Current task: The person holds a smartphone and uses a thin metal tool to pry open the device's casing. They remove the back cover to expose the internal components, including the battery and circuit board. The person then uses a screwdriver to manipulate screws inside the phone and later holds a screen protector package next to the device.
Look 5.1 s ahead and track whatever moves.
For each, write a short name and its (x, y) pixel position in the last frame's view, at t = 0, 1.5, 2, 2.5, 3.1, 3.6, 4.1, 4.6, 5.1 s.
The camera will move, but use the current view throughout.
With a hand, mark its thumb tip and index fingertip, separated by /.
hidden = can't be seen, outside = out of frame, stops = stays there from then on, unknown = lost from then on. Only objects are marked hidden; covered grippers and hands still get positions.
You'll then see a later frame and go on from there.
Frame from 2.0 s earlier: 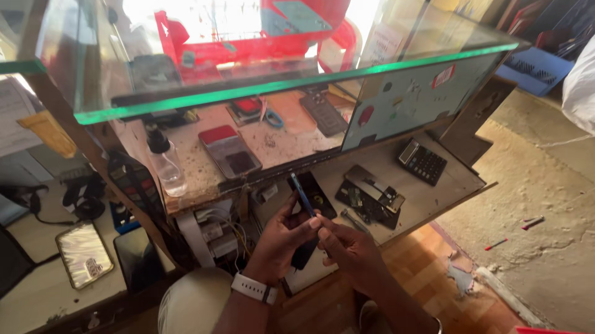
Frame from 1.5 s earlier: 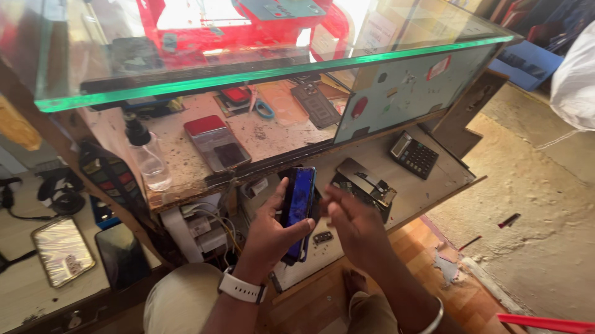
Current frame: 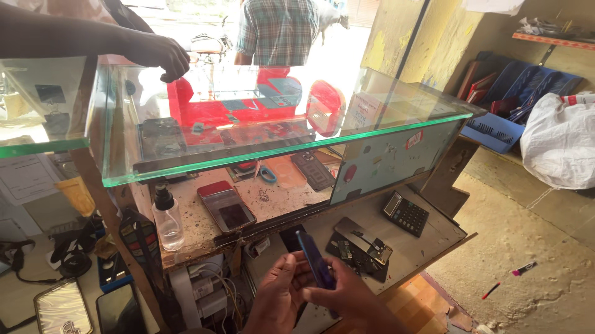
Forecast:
blue smartphone with cracked screen: (316, 264) (321, 269) (328, 272) (320, 271) (322, 270) (327, 273) (332, 274) (336, 276) (343, 274)
left hand: (291, 256)/(305, 256) (290, 250)/(281, 247) (298, 254)/(287, 253) (286, 244)/(282, 244) (290, 246)/(283, 246) (302, 252)/(289, 251) (308, 254)/(291, 256) (309, 255)/(296, 253) (307, 258)/(315, 247)
right hand: (308, 292)/(310, 266) (334, 282)/(311, 278) (340, 285)/(315, 278) (328, 285)/(307, 275) (333, 284)/(311, 276) (340, 286)/(318, 278) (344, 288)/(323, 282) (347, 289)/(323, 283) (364, 267)/(321, 277)

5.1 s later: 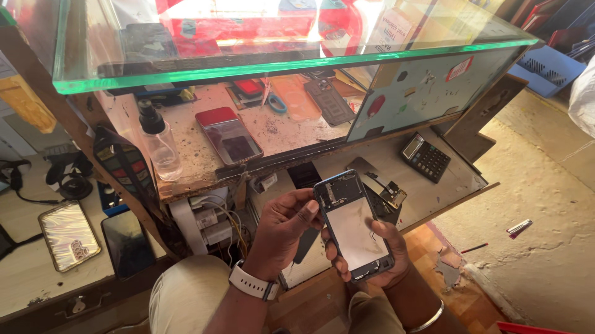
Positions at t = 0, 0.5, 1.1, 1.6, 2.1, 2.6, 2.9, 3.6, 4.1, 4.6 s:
blue smartphone with cracked screen: (353, 225) (352, 228) (353, 233) (321, 230) (311, 242) (320, 262) (322, 265) (316, 267) (317, 273) (320, 278)
small silver screwdriver: hidden hidden hidden (358, 220) (353, 216) (385, 210) (358, 213) (357, 219) (365, 225) (366, 233)
left hand: (314, 206)/(323, 195) (312, 207)/(321, 196) (314, 214)/(324, 202) (309, 203)/(315, 201) (298, 203)/(328, 205) (304, 195)/(344, 206) (308, 198)/(347, 210) (304, 195)/(339, 214) (297, 191)/(356, 220) (300, 194)/(356, 223)
right hand: (380, 220)/(328, 227) (381, 226)/(326, 228) (384, 237)/(328, 233) (343, 226)/(312, 238) (356, 227)/(364, 215) (374, 217)/(397, 194) (354, 221)/(371, 205) (338, 218)/(349, 217) (354, 228)/(363, 223) (357, 239)/(369, 232)

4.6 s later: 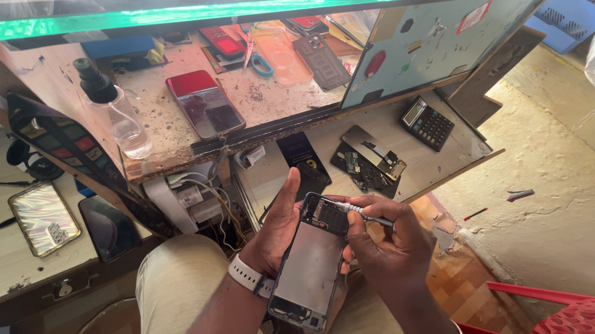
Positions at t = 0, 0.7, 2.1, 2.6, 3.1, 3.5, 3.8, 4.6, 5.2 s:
blue smartphone with cracked screen: (310, 262) (312, 261) (294, 218) (291, 194) (313, 194) (314, 200) (318, 206) stops
left hand: (287, 169)/(350, 201) (297, 170)/(343, 202) (268, 188)/(319, 196) (270, 171)/(294, 175) (278, 174)/(294, 177) (282, 174)/(281, 176) (282, 174)/(280, 182) (297, 178)/(280, 179) (306, 179)/(282, 182)
right hand: (351, 220)/(364, 212) (347, 221)/(360, 214) (351, 194)/(351, 182) (331, 190)/(333, 179) (321, 211)/(327, 181) (327, 224)/(303, 214) (324, 219)/(301, 207) (323, 226)/(301, 210) (323, 225)/(302, 210)

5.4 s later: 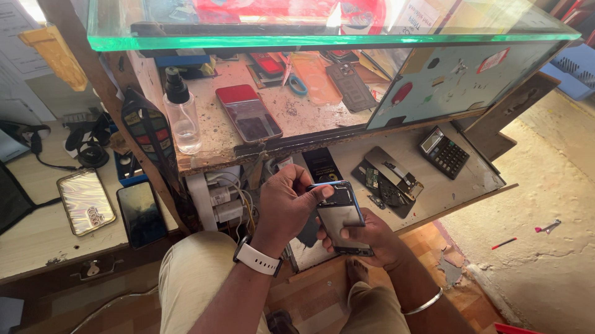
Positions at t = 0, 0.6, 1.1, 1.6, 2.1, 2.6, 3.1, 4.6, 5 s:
blue smartphone with cracked screen: (342, 218) (341, 218) (339, 217) (339, 221) (340, 222) (339, 225) (334, 183) (340, 201) (339, 205)
left hand: (332, 188)/(309, 190) (329, 193)/(307, 189) (329, 192)/(308, 185) (336, 200)/(316, 192) (341, 204)/(323, 192) (345, 214)/(317, 199) (329, 185)/(315, 168) (350, 211)/(333, 169) (349, 212)/(345, 173)
right hand: (344, 232)/(325, 219) (342, 234)/(324, 223) (342, 235)/(323, 223) (341, 240)/(324, 228) (344, 243)/(325, 231) (343, 244)/(326, 230) (327, 213)/(336, 191) (379, 171)/(363, 161) (370, 160)/(351, 158)

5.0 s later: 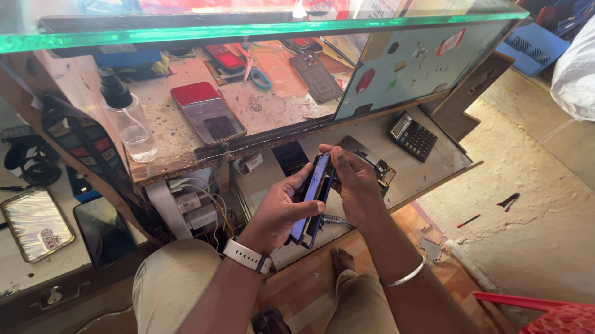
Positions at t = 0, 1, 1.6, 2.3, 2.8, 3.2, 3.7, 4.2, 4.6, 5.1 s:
blue smartphone with cracked screen: (312, 199) (314, 197) (308, 200) (298, 237) (304, 165) (292, 164) (295, 166) (293, 165) (294, 167) (303, 173)
left hand: (321, 206)/(317, 167) (317, 212)/(313, 160) (307, 206)/(319, 163) (280, 208)/(322, 217) (309, 188)/(304, 168) (296, 179)/(298, 160) (298, 183)/(301, 162) (298, 182)/(297, 162) (297, 182)/(295, 170) (304, 189)/(308, 168)
right hand: (339, 152)/(321, 151) (353, 154)/(328, 146) (338, 154)/(322, 150) (332, 207)/(324, 211) (333, 192)/(327, 200) (330, 199)/(320, 197) (327, 201)/(318, 204) (325, 199)/(320, 204) (322, 200)/(317, 200) (326, 216)/(320, 213)

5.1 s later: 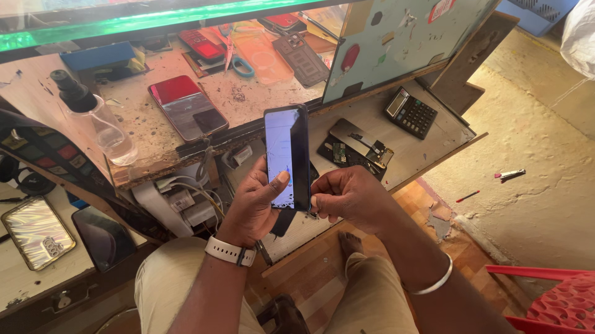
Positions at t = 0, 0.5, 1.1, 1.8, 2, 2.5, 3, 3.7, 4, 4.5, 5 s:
blue smartphone with cracked screen: (287, 159) (294, 163) (292, 163) (296, 161) (297, 160) (303, 161) (204, 145) (250, 154) (258, 160) (271, 168) (258, 164)
black and yellow screen protector package: (271, 141) (271, 141) (271, 141) (271, 141) (271, 141) (271, 141) (271, 141) (294, 170) (297, 180) (305, 170) (373, 150)
left hand: (286, 174)/(292, 153) (290, 178)/(295, 157) (294, 178)/(292, 166) (296, 176)/(292, 165) (297, 177)/(292, 165) (304, 177)/(297, 167) (224, 167)/(212, 156) (256, 172)/(249, 161) (262, 175)/(258, 165) (273, 181)/(269, 173) (264, 177)/(261, 161)
right hand: (314, 201)/(309, 199) (316, 203)/(310, 203) (316, 198)/(314, 199) (312, 196)/(317, 193) (312, 195)/(318, 192) (319, 195)/(321, 193) (328, 174)/(336, 167) (290, 151)/(302, 145) (289, 149)/(299, 145) (295, 142)/(299, 140) (379, 149)/(370, 143)

